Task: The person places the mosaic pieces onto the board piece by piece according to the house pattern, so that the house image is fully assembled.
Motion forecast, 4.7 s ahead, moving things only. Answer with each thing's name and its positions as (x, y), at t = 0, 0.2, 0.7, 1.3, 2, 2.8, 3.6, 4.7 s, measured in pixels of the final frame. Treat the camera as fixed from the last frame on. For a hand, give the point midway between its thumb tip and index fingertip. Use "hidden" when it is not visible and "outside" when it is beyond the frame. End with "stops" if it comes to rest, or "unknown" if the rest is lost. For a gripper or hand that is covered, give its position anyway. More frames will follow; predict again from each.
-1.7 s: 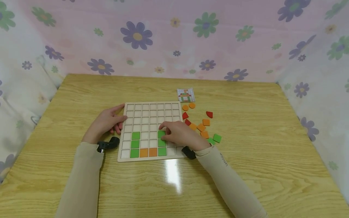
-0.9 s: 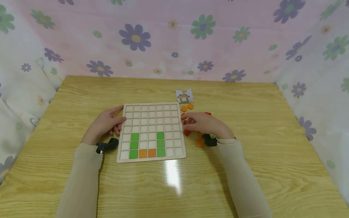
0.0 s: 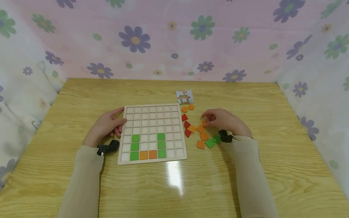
orange square tile: (204, 124) (205, 124) (205, 125) (204, 127) (191, 122) (173, 125) (156, 128) (137, 129)
right hand: (207, 122) (208, 124) (208, 125) (205, 123) (194, 122) (173, 126) (158, 128) (140, 129)

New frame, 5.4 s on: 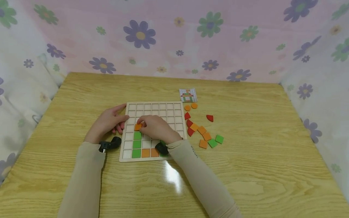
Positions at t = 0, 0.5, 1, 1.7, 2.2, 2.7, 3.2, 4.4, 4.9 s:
right hand: (141, 127) (141, 127) (139, 129) (147, 128) (159, 129) (177, 125) (190, 121) (197, 127) (197, 126)

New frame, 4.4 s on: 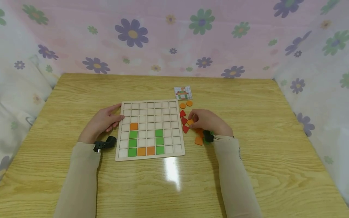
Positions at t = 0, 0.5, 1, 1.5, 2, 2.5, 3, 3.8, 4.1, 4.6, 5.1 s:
orange square tile: (190, 122) (189, 122) (190, 123) (191, 118) (187, 111) (175, 115) (170, 111) (154, 115) (149, 119) (143, 122) (141, 123)
right hand: (193, 124) (192, 124) (192, 123) (192, 119) (188, 111) (178, 115) (173, 112) (157, 116) (152, 119) (147, 123) (145, 124)

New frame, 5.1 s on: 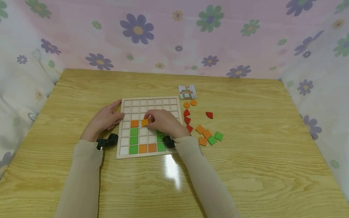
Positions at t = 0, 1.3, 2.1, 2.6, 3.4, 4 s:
right hand: (149, 123) (147, 121) (159, 121) (171, 124) (190, 123) (200, 125)

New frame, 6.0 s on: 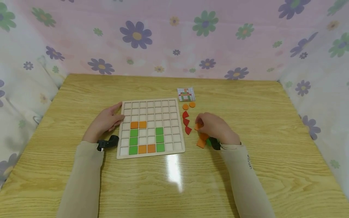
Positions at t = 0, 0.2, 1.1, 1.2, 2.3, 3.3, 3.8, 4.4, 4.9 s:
orange square tile: (197, 127) (198, 126) (187, 118) (183, 120) (163, 121) (153, 123) stops
right hand: (201, 127) (201, 126) (188, 119) (185, 120) (166, 120) (156, 122) (155, 124) stops

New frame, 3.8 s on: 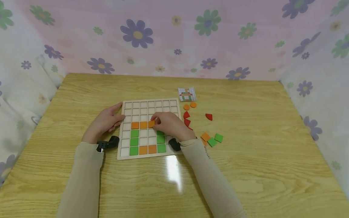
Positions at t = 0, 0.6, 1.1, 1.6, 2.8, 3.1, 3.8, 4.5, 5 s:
right hand: (156, 124) (155, 123) (154, 125) (161, 126) (194, 135) (199, 133) (208, 138) (206, 137) (205, 136)

